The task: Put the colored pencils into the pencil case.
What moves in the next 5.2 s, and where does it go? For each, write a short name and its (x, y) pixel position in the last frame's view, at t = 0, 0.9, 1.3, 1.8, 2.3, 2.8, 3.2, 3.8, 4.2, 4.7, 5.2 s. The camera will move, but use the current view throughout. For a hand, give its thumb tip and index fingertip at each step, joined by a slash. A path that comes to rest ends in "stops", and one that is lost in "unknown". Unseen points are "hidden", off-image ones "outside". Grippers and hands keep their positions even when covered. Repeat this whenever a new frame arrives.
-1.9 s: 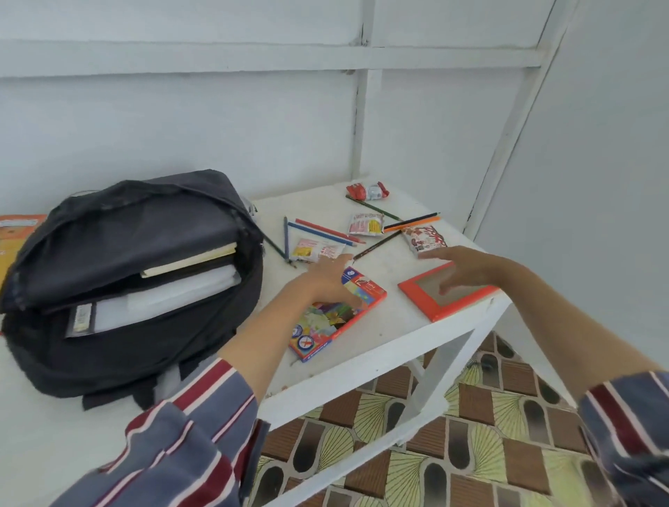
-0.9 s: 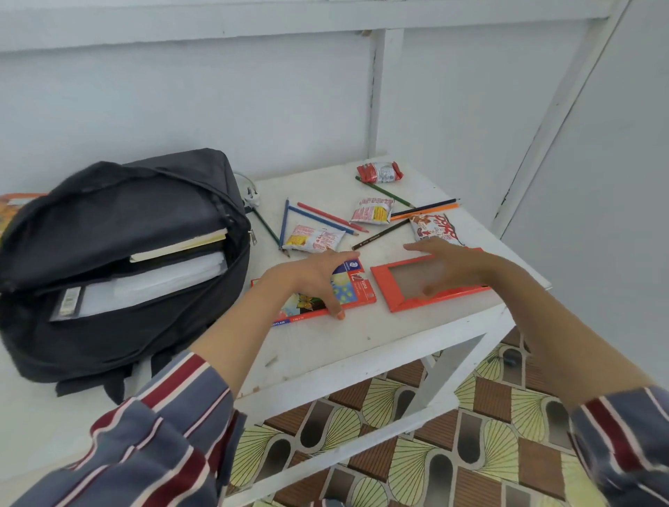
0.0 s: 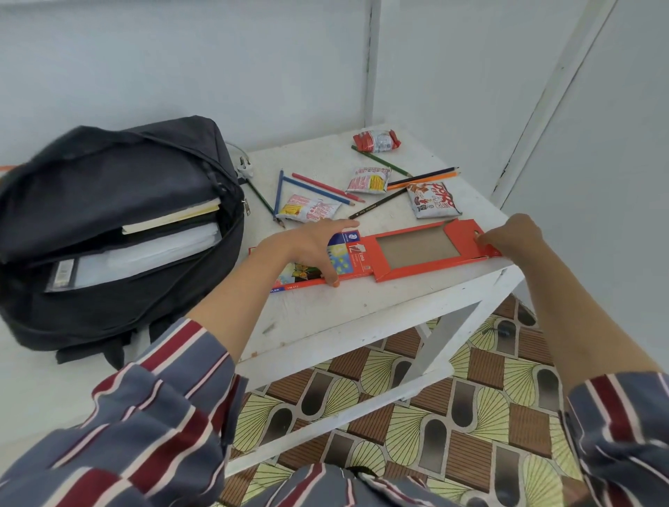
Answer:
colorful pencil box sleeve: (310, 261) (311, 259) (313, 260) (315, 262) (311, 263) (312, 264) (315, 269) (321, 287) (322, 305) (335, 321) (341, 332)
orange cardboard pencil tray: (426, 248) (429, 241) (424, 240) (418, 235) (407, 236) (389, 246) (379, 250) (363, 243) (355, 249) (356, 251) (362, 253)
left hand: (341, 283)/(355, 221) (341, 283)/(361, 221) (342, 284)/(360, 220) (346, 283)/(360, 215) (344, 282)/(357, 212) (342, 287)/(355, 219) (347, 290)/(361, 220) (360, 279)/(348, 220) (343, 268)/(336, 228) (352, 217)/(357, 204) (357, 223)/(366, 207)
right hand: (478, 238)/(504, 237) (479, 236)/(482, 227) (473, 231)/(476, 224) (463, 230)/(463, 210) (450, 231)/(449, 209) (431, 237)/(432, 220) (422, 246)/(419, 226) (395, 244)/(405, 223) (377, 243)/(386, 231) (367, 231)/(380, 203) (381, 219)/(385, 215)

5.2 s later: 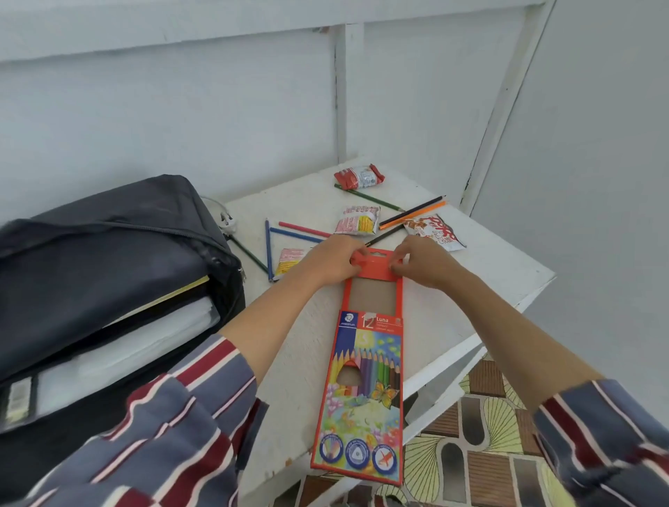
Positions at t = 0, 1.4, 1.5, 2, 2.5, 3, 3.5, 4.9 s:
black-purple pencil: (412, 210) (412, 210) (412, 210) (412, 210) (420, 205) (420, 203) (412, 188) (366, 252)
orange pencil: (413, 215) (413, 215) (413, 215) (413, 215) (420, 212) (420, 212) (414, 215) (390, 252)
left hand: (363, 270)/(368, 251) (366, 238)/(366, 221) (369, 230)/(370, 219) (391, 209)/(396, 205) (410, 200)/(408, 203) (406, 204)/(404, 212) (402, 190)/(403, 199) (369, 253)/(372, 243)
right hand: (387, 263)/(389, 256) (395, 236)/(391, 222) (402, 230)/(399, 220) (449, 208)/(455, 206) (439, 205)/(442, 209) (428, 203)/(437, 207) (434, 204)/(437, 202) (390, 232)/(391, 231)

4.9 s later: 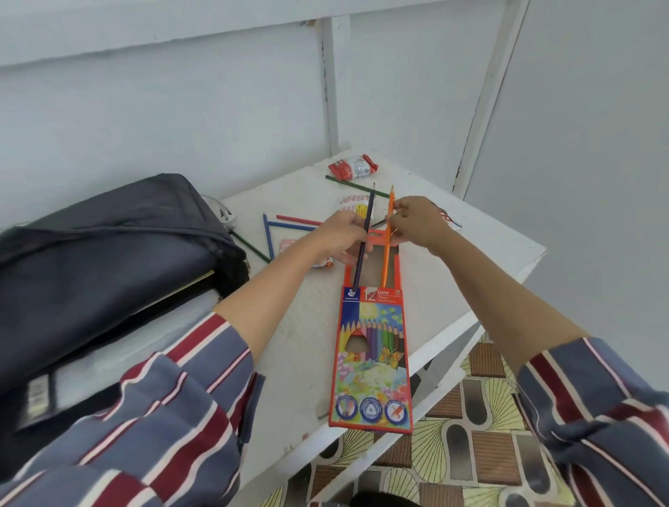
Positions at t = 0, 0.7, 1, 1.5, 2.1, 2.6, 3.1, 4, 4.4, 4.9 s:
black-purple pencil: (365, 237) (363, 244) (363, 244) (369, 231) (372, 237) (370, 243) (369, 243) (387, 239) (389, 269) (389, 270)
orange pencil: (388, 237) (388, 245) (387, 245) (390, 245) (390, 247) (388, 257) (391, 266) (396, 273) stops
left hand: (368, 239)/(370, 228) (368, 239)/(374, 236) (369, 240)/(375, 238) (371, 230)/(379, 226) (376, 229)/(375, 226) (376, 233)/(375, 230) (372, 237)/(374, 233) (353, 237)/(361, 225) (350, 246)/(360, 233) (350, 252)/(360, 233)
right hand: (387, 217)/(388, 216) (387, 229)/(386, 220) (386, 228)/(388, 218) (389, 229)/(388, 226) (385, 227)/(394, 199) (383, 235)/(388, 218) (379, 256)/(379, 232) (382, 218)/(391, 193) (377, 242)/(382, 231) (380, 258)/(383, 232)

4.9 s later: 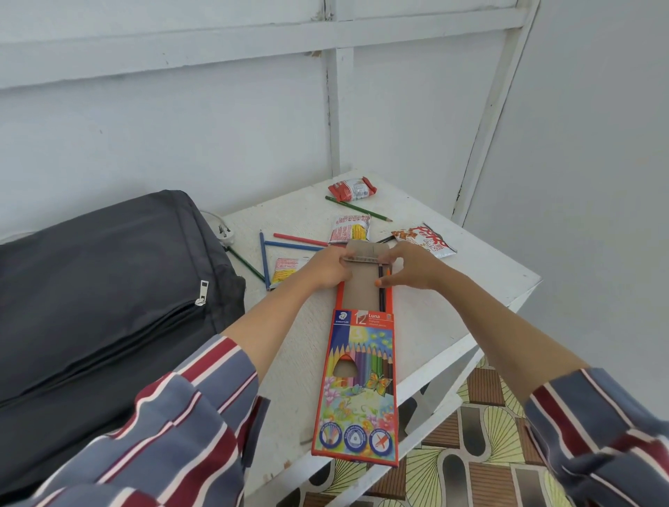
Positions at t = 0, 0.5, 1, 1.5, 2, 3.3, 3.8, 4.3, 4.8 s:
dark green pencil: (248, 264) (248, 264) (248, 264) (248, 264) (243, 266) (245, 262) (211, 229) (299, 231) (348, 238)
dark blue pencil: (264, 259) (264, 259) (264, 259) (264, 259) (246, 249) (253, 229) (277, 213) (353, 218) (378, 235)
left hand: (344, 274)/(355, 255) (346, 274)/(353, 248) (317, 236)/(322, 226) (260, 239)/(267, 228) (246, 255)/(249, 248) (247, 268)/(260, 271) (230, 234)/(233, 223) (295, 239)/(316, 239) (353, 246)/(365, 229)
right hand: (374, 281)/(379, 254) (376, 287)/(376, 266) (368, 237)/(361, 229) (310, 240)/(301, 235) (263, 250)/(270, 245) (274, 231)/(267, 224) (297, 211)/(288, 205) (366, 212)/(356, 207) (381, 243)/(377, 230)

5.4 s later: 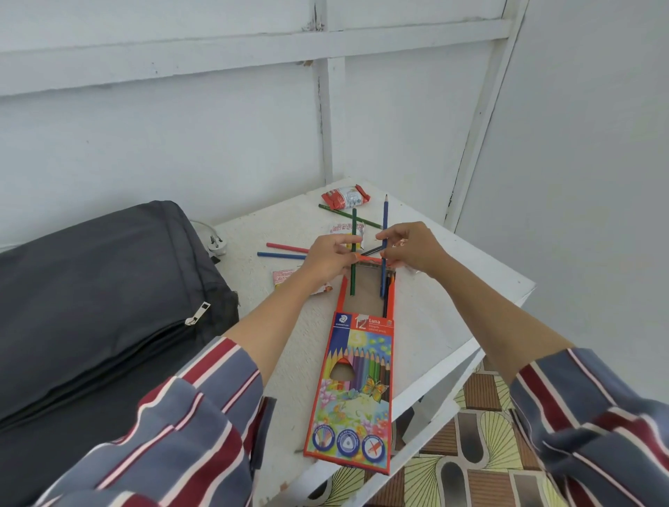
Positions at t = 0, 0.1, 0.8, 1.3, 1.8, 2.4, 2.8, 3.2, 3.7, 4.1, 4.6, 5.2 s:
dark green pencil: (353, 251) (354, 251) (360, 266) (361, 268) (369, 270) (378, 265) (376, 295) (376, 298) stops
dark blue pencil: (384, 247) (384, 248) (383, 267) (380, 292) (381, 299) stops
pink-red pencil: (293, 249) (293, 249) (293, 249) (293, 249) (293, 249) (293, 249) (293, 249) (293, 249) (293, 249) (293, 249) (277, 231) (266, 227)
left hand: (359, 255)/(361, 238) (360, 256)/(362, 238) (364, 273)/(374, 257) (367, 273)/(373, 255) (376, 275)/(382, 258) (360, 283)/(367, 255) (359, 286)/(367, 254) (360, 287)/(368, 256) (355, 260)/(362, 248) (290, 237)/(299, 232) (293, 250)/(301, 243) (279, 248)/(297, 246)
right hand: (384, 254)/(379, 240) (383, 254)/(379, 241) (376, 268)/(370, 253) (376, 284)/(375, 265) (382, 249)/(384, 243) (378, 241)/(377, 221) (373, 267)/(373, 256) (372, 283)/(370, 263) (374, 271)/(373, 270) (337, 242)/(335, 238) (301, 250)/(301, 247) (296, 251)/(296, 251)

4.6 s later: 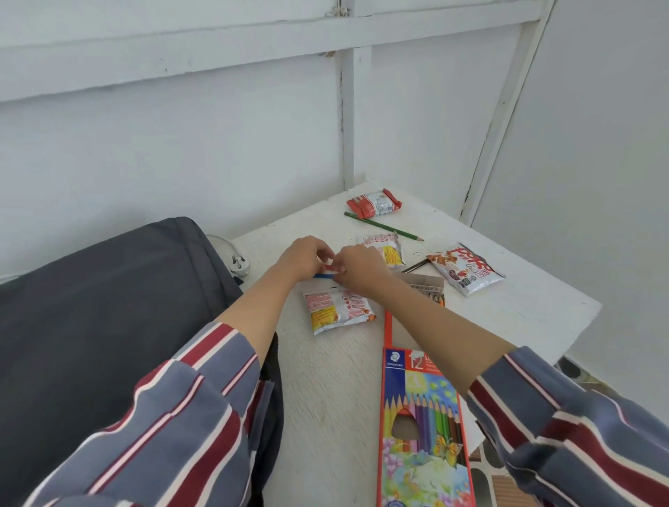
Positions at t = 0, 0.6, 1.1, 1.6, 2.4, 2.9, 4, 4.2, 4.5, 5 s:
blue pencil: (328, 276) (322, 275) (321, 271) (359, 287) (498, 267) (484, 307) (449, 308) (446, 333) (446, 345) (452, 352)
pink-red pencil: (330, 268) (322, 267) (316, 259) (329, 235) (460, 279) (456, 292) (429, 286) (426, 284) (430, 284) (435, 287)
left hand: (323, 267)/(330, 259) (309, 267)/(328, 262) (287, 252)/(301, 247) (284, 231)/(301, 223) (413, 264)/(415, 227) (408, 284)/(422, 254) (399, 284)/(405, 257) (396, 282)/(403, 255) (399, 280)/(405, 255) (401, 289)/(413, 264)
right hand: (333, 268)/(331, 263) (329, 270)/(327, 269) (323, 260)/(322, 259) (360, 258)/(340, 267) (444, 238)/(436, 241) (432, 273)/(441, 241) (414, 289)/(418, 250) (409, 307)/(407, 264) (415, 311)/(409, 281) (424, 309)/(415, 289)

